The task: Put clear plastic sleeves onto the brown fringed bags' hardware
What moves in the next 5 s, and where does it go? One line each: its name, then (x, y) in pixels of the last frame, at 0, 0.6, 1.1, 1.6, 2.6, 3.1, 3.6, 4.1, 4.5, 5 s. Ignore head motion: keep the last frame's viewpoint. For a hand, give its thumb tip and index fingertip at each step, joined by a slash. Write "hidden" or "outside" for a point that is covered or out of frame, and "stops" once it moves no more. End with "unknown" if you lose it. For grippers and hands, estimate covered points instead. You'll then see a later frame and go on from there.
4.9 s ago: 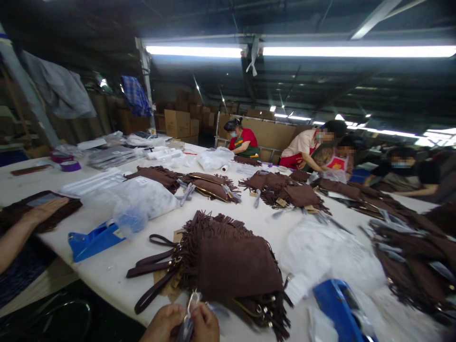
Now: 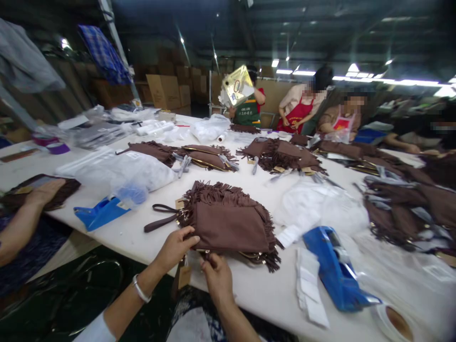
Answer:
clear plastic sleeve: hidden hidden hidden hidden (317, 282) (318, 298) (314, 303) (257, 307) (226, 293) (185, 285)
left hand: (199, 237)/(197, 238) (197, 255)/(200, 262) (207, 259)/(204, 255) (212, 264)/(212, 254) (306, 293)/(314, 280) (301, 294)/(313, 281) (307, 289)/(311, 275) (255, 308)/(246, 305) (218, 291)/(216, 308) (181, 292)/(177, 301)
right hand: (204, 258)/(202, 261) (204, 257)/(194, 272) (301, 293)/(300, 293) (324, 294)/(319, 295) (406, 313)/(394, 310) (338, 331)/(330, 303) (324, 340)/outside (271, 291)/(276, 306) (235, 284)/(240, 296) (190, 269)/(194, 279)

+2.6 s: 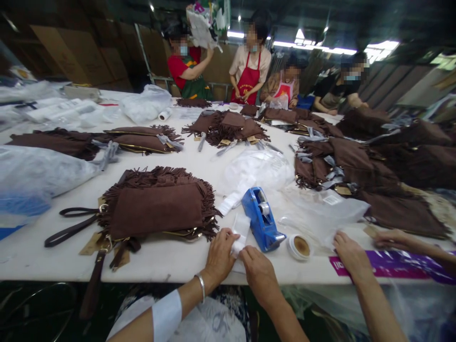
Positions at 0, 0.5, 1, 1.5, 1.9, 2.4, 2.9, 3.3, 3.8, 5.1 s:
clear plastic sleeve: (239, 239) (240, 252) (233, 259) (173, 284) (142, 283) (90, 293) (79, 297) (83, 293) (91, 284) (114, 264)
left hand: (234, 251)/(240, 238) (229, 254)/(239, 240) (232, 248)/(236, 235) (168, 287)/(164, 286) (132, 284)/(131, 301) (80, 303)/(83, 313) (60, 310)/(73, 310) (70, 303)/(83, 303) (80, 293)/(90, 297) (105, 259)/(115, 261)
right hand: (292, 243)/(287, 243) (249, 274)/(244, 255) (233, 288)/(232, 294) (185, 265)/(194, 276) (150, 271)/(160, 279) (97, 273)/(107, 281) (91, 258)/(105, 267) (88, 261)/(104, 264) (91, 261)/(104, 262) (122, 249)/(127, 259)

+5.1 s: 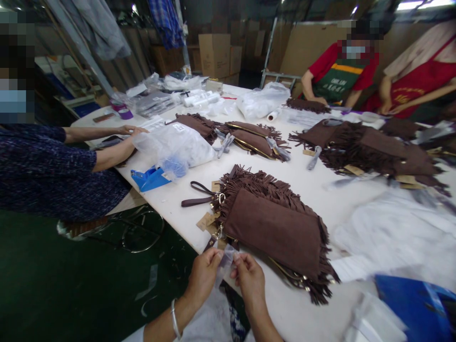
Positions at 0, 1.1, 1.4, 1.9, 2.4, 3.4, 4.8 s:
clear plastic sleeve: (226, 261) (232, 255) (232, 255) (233, 255) (231, 252) (231, 253) (234, 249)
left hand: (222, 253)/(225, 257) (234, 245)/(234, 247) (237, 243)/(235, 246) (234, 240)/(233, 243) (231, 241)/(233, 244) (234, 245)/(232, 244) (233, 242)/(235, 245)
right hand: (236, 253)/(233, 263) (239, 249)/(238, 256) (240, 247)/(239, 251) (239, 246)/(239, 248) (238, 248)/(234, 247) (240, 248)/(237, 252) (240, 253)/(234, 247)

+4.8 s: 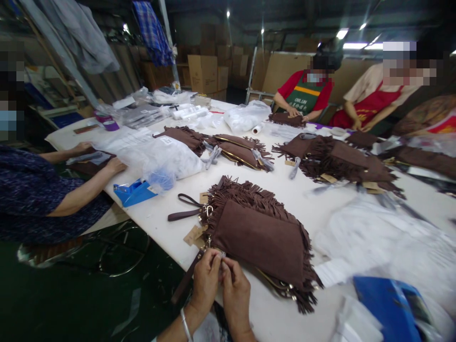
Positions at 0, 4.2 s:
right hand: (227, 267)/(222, 261) (282, 321)/(279, 316)

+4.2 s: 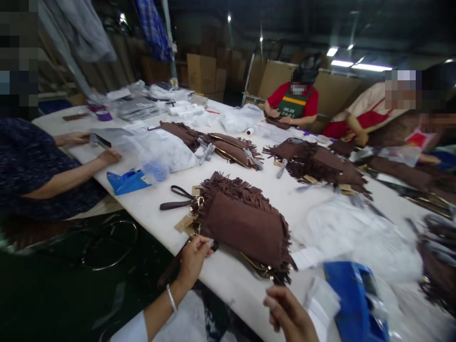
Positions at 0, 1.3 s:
right hand: (260, 290)/(258, 288) (217, 243)/(215, 237)

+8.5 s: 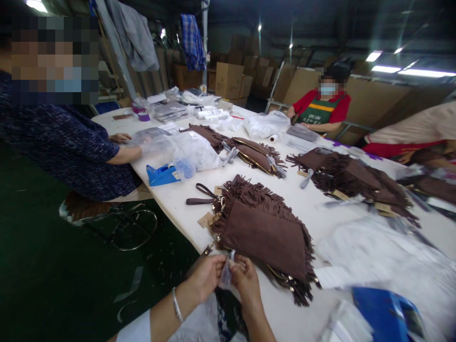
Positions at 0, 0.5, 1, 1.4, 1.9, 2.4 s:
brown fringed bag: (265, 239) (265, 239) (260, 231) (259, 229) (262, 231) (262, 231)
clear plastic sleeve: (227, 272) (231, 256) stops
left hand: (227, 259)/(232, 262) (214, 248)/(215, 246) (220, 251)/(216, 250) (231, 250)/(227, 246) unknown
right hand: (232, 263)/(235, 260) (250, 252)/(244, 243) (263, 267)/(261, 260) (350, 341)/outside (340, 290)/(333, 289) (365, 296)/(358, 303)

